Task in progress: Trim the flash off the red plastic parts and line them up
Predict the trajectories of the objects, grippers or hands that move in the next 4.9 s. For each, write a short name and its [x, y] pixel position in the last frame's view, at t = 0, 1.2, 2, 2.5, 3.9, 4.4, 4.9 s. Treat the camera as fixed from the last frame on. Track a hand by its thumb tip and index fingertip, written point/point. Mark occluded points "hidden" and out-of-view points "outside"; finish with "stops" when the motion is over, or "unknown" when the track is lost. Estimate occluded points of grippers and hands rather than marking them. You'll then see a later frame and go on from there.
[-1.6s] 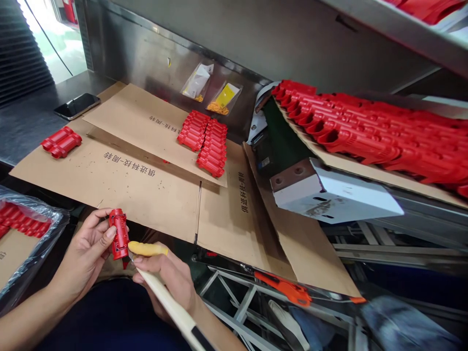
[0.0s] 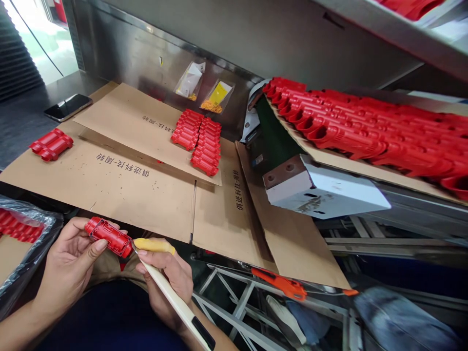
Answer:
wooden-handled trimming knife: [173, 297] [174, 296] [182, 285] [165, 294] [204, 281] [178, 283] [174, 296]
red plastic tube part: [110, 238] [112, 239] [114, 240] [117, 244] [120, 254] [106, 241] [109, 243]
left hand: [106, 237]/[99, 230] [109, 235]/[105, 227] [111, 234]/[106, 228] [122, 247]/[116, 244] [119, 244]/[117, 223] [119, 245]/[116, 229] [119, 243]/[118, 231]
right hand: [141, 262]/[138, 257] [139, 265]/[136, 259] [145, 266]/[145, 260] [131, 259]/[125, 254] [151, 246]/[148, 241] [141, 253]/[137, 249] [136, 268]/[131, 255]

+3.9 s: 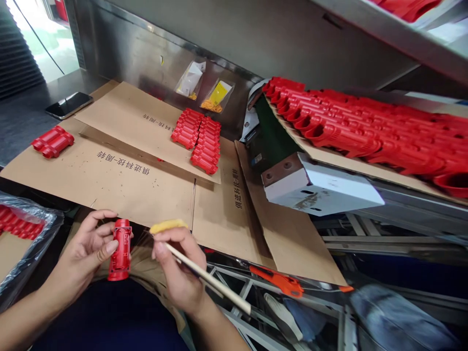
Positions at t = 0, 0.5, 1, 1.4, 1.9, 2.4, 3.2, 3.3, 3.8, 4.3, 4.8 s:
wooden-handled trimming knife: [203, 275] [177, 277] [174, 289] [173, 288] [170, 300] [180, 248] [176, 296] [177, 299] [180, 266] [174, 288] [167, 284]
red plastic tube part: [121, 250] [107, 237] [110, 239] [108, 239] [110, 235] [120, 242] [115, 238] [115, 238] [117, 243] [123, 245] [122, 249]
left hand: [120, 239]/[117, 219] [120, 241]/[117, 226] [120, 239]/[118, 227] [116, 241]/[115, 228] [116, 233]/[108, 214] [122, 238]/[119, 214] [115, 231]/[116, 211] [115, 232]/[117, 213] [116, 235]/[122, 216] [119, 241]/[117, 221] [122, 246]/[117, 228]
right hand: [152, 242]/[149, 237] [141, 249]/[138, 245] [136, 263]/[132, 249] [137, 262]/[132, 251] [138, 265]/[130, 257] [147, 243]/[144, 236] [136, 271]/[127, 256] [135, 271]/[125, 258] [142, 263]/[137, 256] [141, 256]/[138, 244] [134, 257]/[130, 244]

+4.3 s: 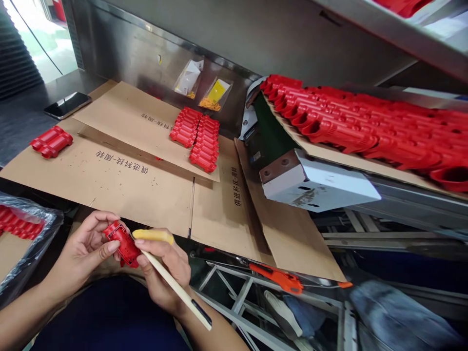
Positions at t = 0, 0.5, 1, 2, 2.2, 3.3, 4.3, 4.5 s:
wooden-handled trimming knife: [173, 284] [166, 280] [170, 281] [174, 278] [149, 298] [200, 263] [203, 241] [193, 247]
red plastic tube part: [123, 243] [122, 247] [122, 246] [123, 251] [114, 242] [69, 141] [67, 150] [67, 150]
red plastic tube part: [181, 139] [181, 139] [181, 139] [181, 139] [181, 139] [181, 139] [153, 224] [143, 231]
left hand: [119, 238]/[116, 219] [121, 244]/[117, 227] [122, 244]/[117, 228] [122, 247]/[119, 229] [123, 248]/[115, 228] [80, 140]/[72, 138] [148, 229]/[155, 224] [127, 228]/[128, 224]
right hand: [140, 253]/[137, 241] [134, 254]/[129, 241] [137, 254]/[132, 242] [135, 254]/[132, 242] [132, 259]/[123, 249] [165, 240]/[163, 236] [166, 233]/[166, 234] [156, 234]/[158, 243]

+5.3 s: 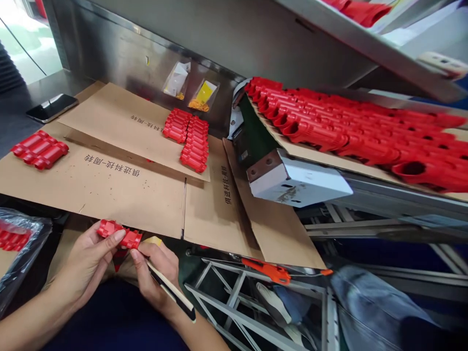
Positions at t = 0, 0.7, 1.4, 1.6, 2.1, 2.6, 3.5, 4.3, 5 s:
wooden-handled trimming knife: [168, 288] [169, 299] [170, 295] [170, 294] [174, 293] [157, 313] [176, 325] [165, 303] [174, 296]
red plastic tube part: [120, 235] [110, 239] [110, 239] [111, 240] [109, 243] [111, 248] [110, 241] stops
left hand: [127, 229]/[118, 229] [111, 230]/[110, 216] [109, 232]/[110, 216] [111, 233]/[112, 217] [110, 228]/[120, 217] [119, 230]/[131, 227] [112, 226]/[120, 217] [109, 240]/[94, 230] [110, 243]/[93, 233]
right hand: [135, 252]/[131, 255] [129, 278]/[123, 266] [129, 278]/[122, 269] [129, 278]/[121, 270] [136, 274]/[134, 267] [115, 298]/[102, 277] [120, 318]/[114, 314] [136, 267]/[130, 256] [137, 267]/[136, 257]

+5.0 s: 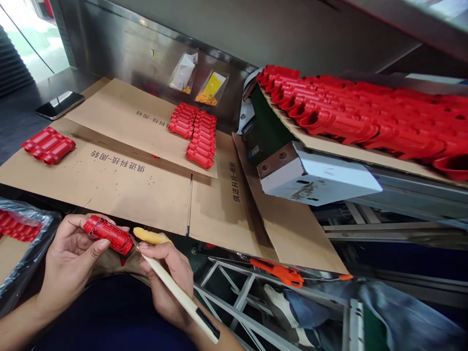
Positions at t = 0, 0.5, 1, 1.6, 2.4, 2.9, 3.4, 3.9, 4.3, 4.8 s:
wooden-handled trimming knife: [177, 292] [183, 266] [179, 291] [170, 307] [175, 288] [171, 284] [182, 298] [188, 265] [186, 265] [188, 271]
left hand: [114, 237]/[97, 227] [118, 229]/[109, 219] [117, 235]/[101, 225] [113, 226]/[103, 217] [111, 232]/[101, 221] [109, 232]/[98, 222] [110, 226]/[101, 218] [117, 235]/[108, 222] [115, 235]/[106, 223] [109, 232]/[101, 220]
right hand: [140, 262]/[139, 252] [154, 240]/[149, 234] [143, 263]/[138, 253] [137, 265]/[127, 258] [141, 260]/[136, 252] [137, 260]/[133, 252] [140, 274]/[135, 267] [146, 252]/[142, 249] [146, 252]/[142, 250] [143, 256]/[140, 252]

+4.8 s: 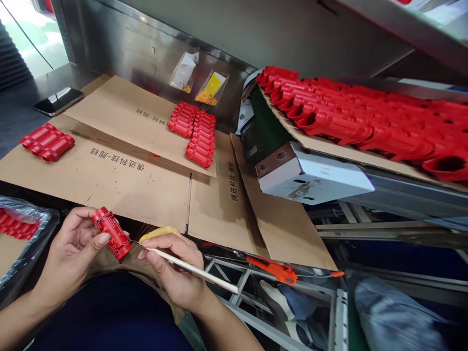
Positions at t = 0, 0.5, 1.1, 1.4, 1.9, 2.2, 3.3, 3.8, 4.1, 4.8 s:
wooden-handled trimming knife: [188, 267] [168, 304] [175, 246] [180, 285] [174, 295] [166, 302] [162, 286] [173, 279] [172, 234] [172, 284]
red plastic tube part: [113, 233] [111, 230] [115, 232] [110, 229] [109, 231] [109, 230] [116, 236] [119, 240] [115, 255] [107, 236]
left hand: [109, 229]/[101, 217] [110, 224]/[101, 215] [114, 229]/[106, 217] [108, 227]/[98, 216] [107, 231]/[96, 219] [109, 227]/[97, 219] [122, 239]/[115, 235] [116, 237]/[109, 224] [110, 232]/[128, 224] [117, 236]/[118, 227]
right hand: [144, 253]/[141, 248] [135, 260]/[127, 251] [145, 246]/[143, 239] [139, 273]/[136, 267] [140, 262]/[134, 253] [136, 264]/[128, 254] [130, 252]/[124, 246] [144, 250]/[141, 240] [139, 233]/[140, 238] [135, 259]/[129, 248]

